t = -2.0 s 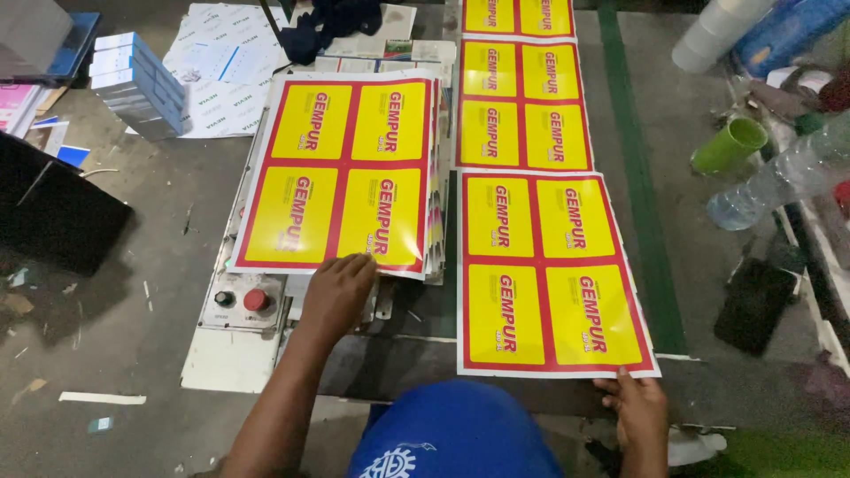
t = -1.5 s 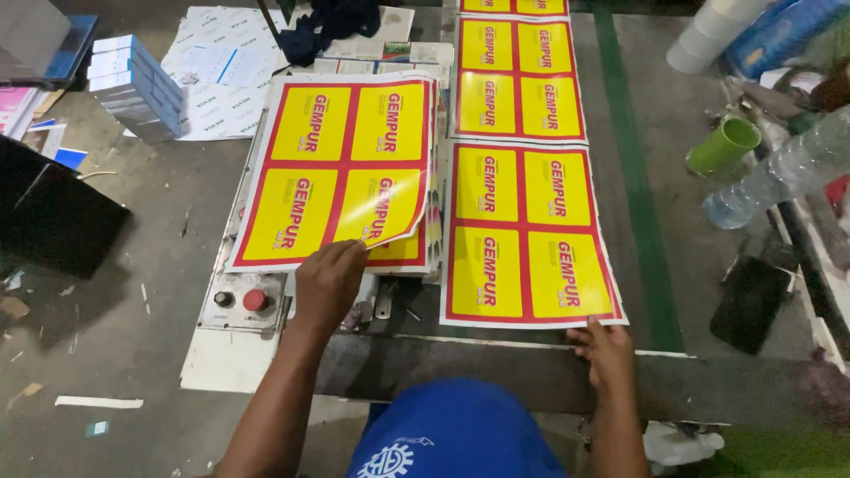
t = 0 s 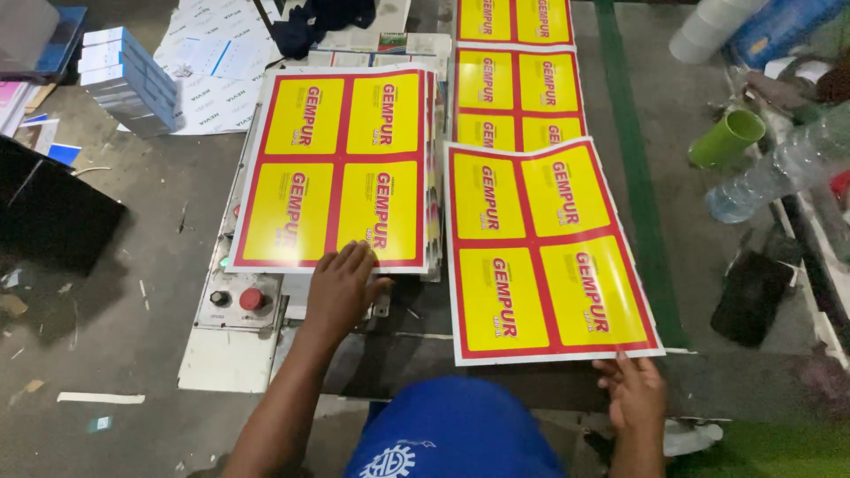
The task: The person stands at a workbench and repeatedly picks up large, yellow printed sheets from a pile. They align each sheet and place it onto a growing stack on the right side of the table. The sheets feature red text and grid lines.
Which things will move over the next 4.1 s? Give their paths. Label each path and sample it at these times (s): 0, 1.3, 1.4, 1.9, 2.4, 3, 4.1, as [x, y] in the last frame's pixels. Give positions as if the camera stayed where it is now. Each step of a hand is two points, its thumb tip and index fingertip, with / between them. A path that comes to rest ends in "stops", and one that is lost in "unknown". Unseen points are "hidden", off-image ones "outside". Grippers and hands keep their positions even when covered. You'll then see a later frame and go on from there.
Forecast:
yellow printed sheet: [545, 250] [523, 187] stops
yellow printed sheet: [339, 165] [345, 191] [369, 208] [419, 250] [542, 258] [536, 251] [505, 54]
yellow printed sheet: hidden [294, 88] [294, 88] [294, 88] [338, 166] [345, 167] [396, 203]
left hand: [388, 282]/[369, 251] [397, 280]/[396, 266] [434, 291]/[433, 278] [460, 311]/[455, 288] [392, 284]/[381, 258] [380, 264]/[383, 254] [456, 311]/[458, 294]
right hand: [621, 352]/[618, 345] [570, 330]/[566, 320] [541, 323]/[534, 311] [524, 311]/[517, 308] [612, 358]/[610, 353] [590, 347]/[586, 342] [493, 318]/[484, 302]

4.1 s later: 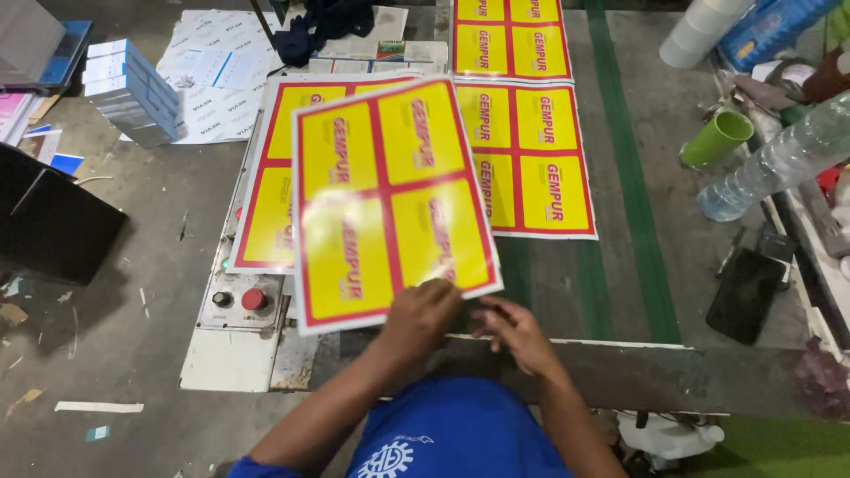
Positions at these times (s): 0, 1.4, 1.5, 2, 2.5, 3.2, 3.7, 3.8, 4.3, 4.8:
yellow printed sheet: [390, 199] [521, 223] [519, 215] [508, 83] stops
yellow printed sheet: [279, 166] [337, 168] [337, 169] [361, 196] [430, 231] [538, 262] [521, 227] [520, 220] [505, 166] [505, 166]
yellow printed sheet: hidden hidden hidden [264, 162] [264, 162] [339, 168] [340, 171] [340, 171] [375, 212] [430, 232]
left hand: [453, 309]/[455, 292] [361, 257]/[358, 250] [363, 257]/[358, 251] [420, 291]/[418, 279] [444, 303]/[442, 286] [376, 273]/[369, 254] [366, 269]/[368, 260] [361, 263]/[364, 254] [436, 303]/[431, 296] [452, 315]/[449, 298]
right hand: [491, 316]/[481, 301] [584, 311]/[583, 307] [582, 296]/[580, 293] [521, 310]/[516, 297] [529, 310]/[524, 305] [613, 359]/[610, 355] [582, 315]/[578, 312] [583, 308]/[576, 307] [505, 317]/[497, 309] [522, 310]/[519, 303]

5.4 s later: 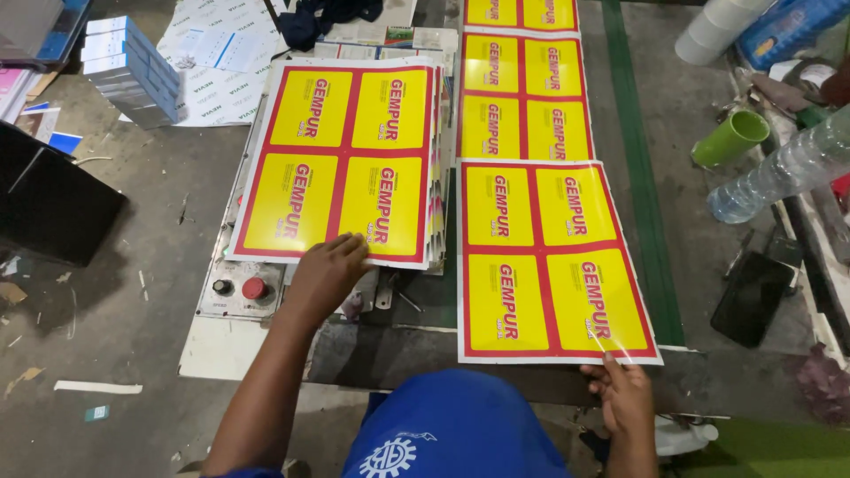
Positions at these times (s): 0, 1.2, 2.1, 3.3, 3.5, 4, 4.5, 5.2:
yellow printed sheet: [549, 256] [522, 33] [522, 33] [522, 33] [522, 33] [522, 33] [522, 33] hidden
yellow printed sheet: [344, 157] [356, 165] [521, 235] [520, 37] stops
yellow printed sheet: hidden [263, 169] [345, 156] [355, 176] [393, 202] [457, 229] [545, 259] [532, 222]
yellow printed sheet: hidden hidden hidden [304, 149] [304, 149] [304, 149] [352, 157] [353, 156]
left hand: [369, 265]/[363, 247] [403, 269]/[399, 258] [386, 276]/[372, 238] [391, 279]/[390, 264] [451, 311]/[452, 295] [416, 275]/[418, 261] [377, 267]/[374, 248] [363, 241]/[362, 233]
right hand: [608, 356]/[604, 348] [536, 310]/[530, 297] [591, 341]/[587, 336] [555, 320]/[548, 309] [503, 315]/[495, 301] [551, 319]/[547, 309] [613, 364]/[610, 356] [592, 313]/[587, 312]

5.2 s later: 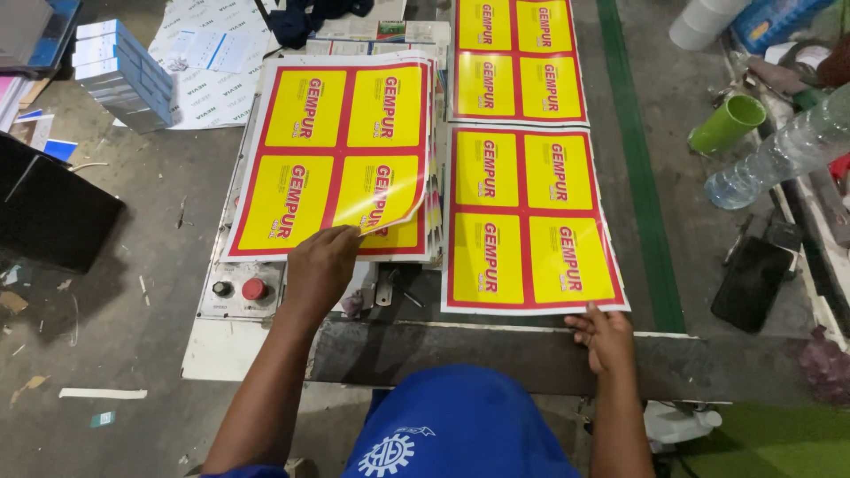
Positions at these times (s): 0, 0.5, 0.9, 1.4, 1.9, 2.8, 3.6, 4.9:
yellow printed sheet: [526, 215] [512, 155] stops
yellow printed sheet: [339, 155] [375, 184] [440, 212] [541, 243] [535, 251] [469, 19] stops
yellow printed sheet: hidden [268, 149] [268, 149] [336, 156] [339, 155] [388, 203] [503, 243] outside
yellow printed sheet: hidden hidden hidden hidden hidden [281, 146] [326, 152] [317, 168]
left hand: [358, 240]/[356, 233] [437, 292]/[440, 276] [462, 311]/[460, 294] [377, 272]/[371, 250] [368, 248]/[364, 239] [463, 304]/[460, 293] [370, 261]/[371, 241] [354, 256]/[354, 247]
right hand: [591, 304]/[587, 303] [523, 313]/[519, 298] [531, 304]/[525, 300] [606, 347]/[603, 340] [593, 354]/[589, 350] [496, 315]/[487, 296] [594, 333]/[594, 324] [580, 311]/[578, 302]

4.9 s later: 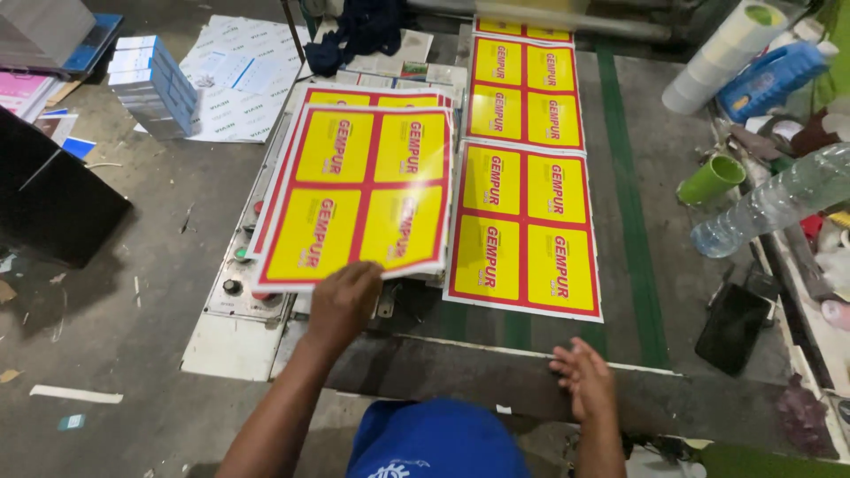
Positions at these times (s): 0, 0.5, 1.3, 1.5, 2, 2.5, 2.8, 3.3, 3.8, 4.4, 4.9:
yellow printed sheet: [363, 191] [368, 238] [539, 277] [550, 268] [567, 219] [530, 155] stops
yellow printed sheet: [332, 98] [332, 98] [363, 172] [371, 174] [382, 172] [385, 176] [413, 206] [471, 234] [540, 271] [525, 230] [516, 52]
yellow printed sheet: hidden hidden hidden hidden hidden [331, 142] [331, 142] [331, 142] [369, 150] [364, 148] [302, 133]
left hand: [374, 277]/[375, 269] [447, 344]/[441, 325] [390, 283]/[388, 266] [379, 275]/[381, 263] [380, 265]/[375, 258] [389, 282]/[388, 271] [456, 322]/[456, 308] [411, 289]/[412, 272] [385, 277]/[381, 262] [376, 272]/[379, 260] [400, 282]/[399, 272]
right hand: [579, 348]/[577, 340] [468, 331]/[463, 322] [605, 391]/[601, 384] [598, 386]/[594, 379] [570, 340]/[568, 334] [558, 322]/[550, 316] [480, 332]/[471, 321] [544, 341]/[543, 333] [603, 383]/[598, 381] [580, 331]/[577, 327] [528, 327]/[524, 317]

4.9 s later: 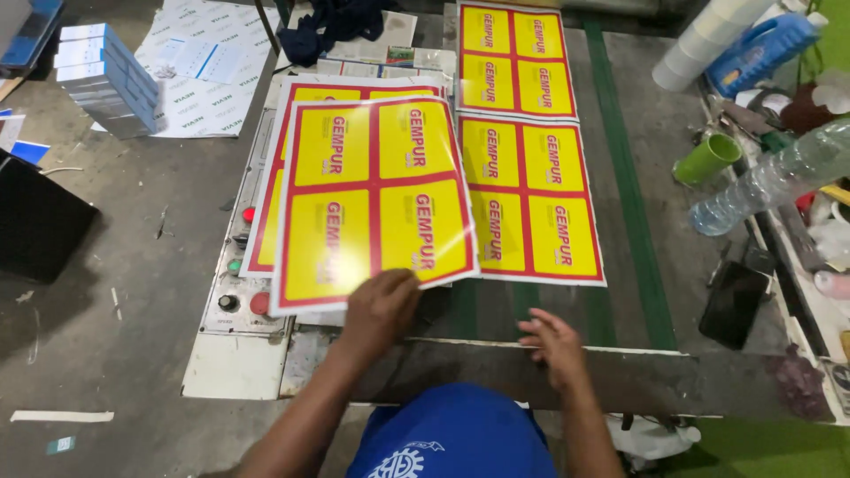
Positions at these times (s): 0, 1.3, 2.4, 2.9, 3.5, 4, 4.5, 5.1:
yellow printed sheet: [375, 194] [562, 271] [567, 176] stops
yellow printed sheet: [275, 173] [374, 180] [444, 221] [515, 249] [580, 284] [576, 258] [577, 214] [577, 214]
yellow printed sheet: hidden hidden [387, 181] [387, 181] [424, 190] [422, 193] [441, 229] [481, 263]
left hand: [416, 292]/[414, 281] [386, 290]/[384, 277] [471, 334]/[469, 319] [413, 285]/[403, 260] [383, 268]/[383, 260] [387, 279]/[383, 270] [415, 299]/[412, 293] [435, 298]/[433, 284]
right hand: [538, 322]/[533, 311] [613, 369]/[611, 364] [505, 327]/[498, 313] [568, 332]/[564, 322] [621, 373]/[619, 369] [590, 332]/[587, 327] [560, 329]/[556, 318] [546, 327]/[543, 319]

